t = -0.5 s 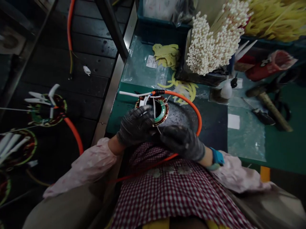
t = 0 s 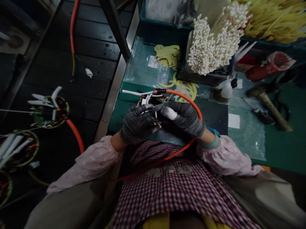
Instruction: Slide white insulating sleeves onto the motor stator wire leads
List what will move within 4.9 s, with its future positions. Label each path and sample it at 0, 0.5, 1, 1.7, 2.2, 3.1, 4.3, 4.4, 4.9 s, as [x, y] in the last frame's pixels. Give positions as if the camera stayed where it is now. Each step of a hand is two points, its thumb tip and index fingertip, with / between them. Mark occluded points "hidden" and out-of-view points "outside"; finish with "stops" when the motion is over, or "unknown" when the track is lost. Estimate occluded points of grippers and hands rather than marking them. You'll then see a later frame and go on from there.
motor stator with orange cable: [153, 109] [153, 109] [153, 109] [150, 109] [151, 108] [161, 128] [179, 115] [179, 115] [177, 112]
small white glue bottle: [227, 90] [227, 90] [227, 90] [227, 90] [205, 109] [170, 141] [199, 121] [197, 120] [228, 109]
thin white cable tie: [156, 116] [157, 120] [160, 123] [156, 117] [161, 101] [173, 136] hidden hidden [190, 128]
left hand: [158, 123]/[157, 119] [157, 124]/[154, 121] [158, 124]/[153, 120] [155, 122]/[156, 120] [146, 106]/[145, 98] [160, 129]/[163, 114] [193, 103]/[187, 100] [193, 102]/[187, 100] [187, 110]/[188, 101]
right hand: [158, 111]/[152, 112] [159, 121]/[157, 121] [159, 116]/[157, 116] [150, 116]/[146, 116] unknown

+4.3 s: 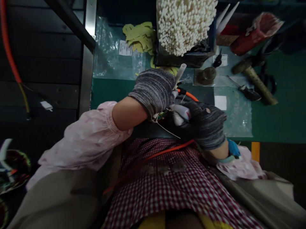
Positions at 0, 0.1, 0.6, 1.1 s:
motor stator with orange cable: [163, 107] [163, 107] [159, 104] [153, 109]
small white glue bottle: [181, 112] [178, 111] [209, 94] [213, 69]
thin white cable tie: hidden hidden [175, 120] [166, 129]
left hand: [175, 91]/[168, 90] [175, 91]/[169, 90] [170, 100]/[169, 90] [158, 111]/[164, 90]
right hand: [171, 113]/[175, 105] [170, 111]/[174, 103] [205, 94]/[200, 90] unknown

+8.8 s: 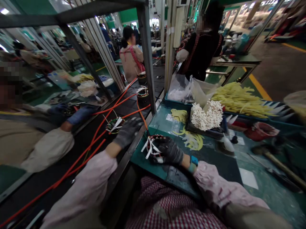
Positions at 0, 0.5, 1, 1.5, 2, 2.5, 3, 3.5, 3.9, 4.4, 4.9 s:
motor stator with orange cable: hidden [168, 146] [170, 143] [167, 152] [167, 150] [166, 152] [169, 149] stops

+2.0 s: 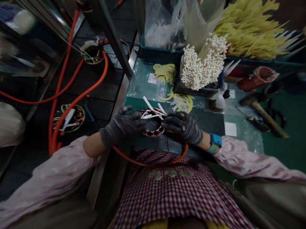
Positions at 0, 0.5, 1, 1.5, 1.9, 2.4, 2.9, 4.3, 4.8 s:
left hand: [139, 126]/[146, 129] [173, 118]/[174, 115] [171, 134]/[176, 113] [174, 125]/[180, 126] [174, 140]/[178, 125] unknown
right hand: [165, 127]/[160, 127] [186, 132]/[183, 125] [186, 134]/[182, 131] [191, 134]/[188, 123] [181, 137]/[176, 133] [171, 125]/[164, 120] [177, 120]/[169, 118] [172, 121]/[168, 120] unknown

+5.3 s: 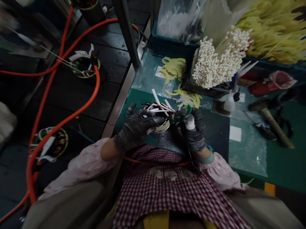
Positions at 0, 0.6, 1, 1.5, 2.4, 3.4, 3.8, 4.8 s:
motor stator with orange cable: [157, 118] [155, 118] [156, 119] [160, 130] [168, 133] [178, 130] [167, 113] [163, 112]
left hand: [153, 126]/[161, 125] [147, 140]/[158, 134] [152, 129]/[155, 103] [153, 138]/[157, 114] [168, 143]/[171, 119] [175, 135]/[183, 117] [169, 124]/[168, 98] [160, 126]/[168, 119]
right hand: [186, 115]/[178, 111] [155, 126]/[150, 120] [152, 133]/[147, 129] [159, 141]/[148, 139] [168, 137]/[167, 126] [179, 135]/[176, 128] [171, 122]/[166, 119] [244, 96]/[244, 102]

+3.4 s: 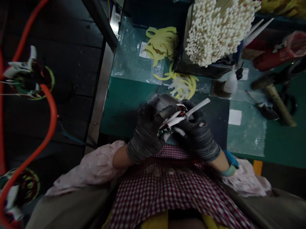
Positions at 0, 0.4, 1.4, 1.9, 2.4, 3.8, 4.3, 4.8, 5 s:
motor stator with orange cable: [171, 122] [158, 105] [153, 104] [154, 104] [154, 105] [152, 104] stops
thin white cable tie: hidden hidden hidden [173, 128] [159, 118] [159, 110] hidden hidden hidden
left hand: [168, 128]/[175, 107] [160, 117]/[156, 85] [151, 120]/[159, 111] [161, 118]/[159, 115] [162, 118]/[162, 116] [162, 116]/[163, 114] [139, 116]/[151, 115] [145, 116]/[148, 114] [149, 115]/[149, 112]
right hand: [173, 127]/[169, 119] [163, 115]/[157, 111] [258, 72]/[254, 81] [188, 138]/[183, 139] [159, 106]/[157, 107] [152, 99]/[149, 99] [154, 100]/[149, 91] [188, 46]/[190, 36] [184, 62]/[185, 60]

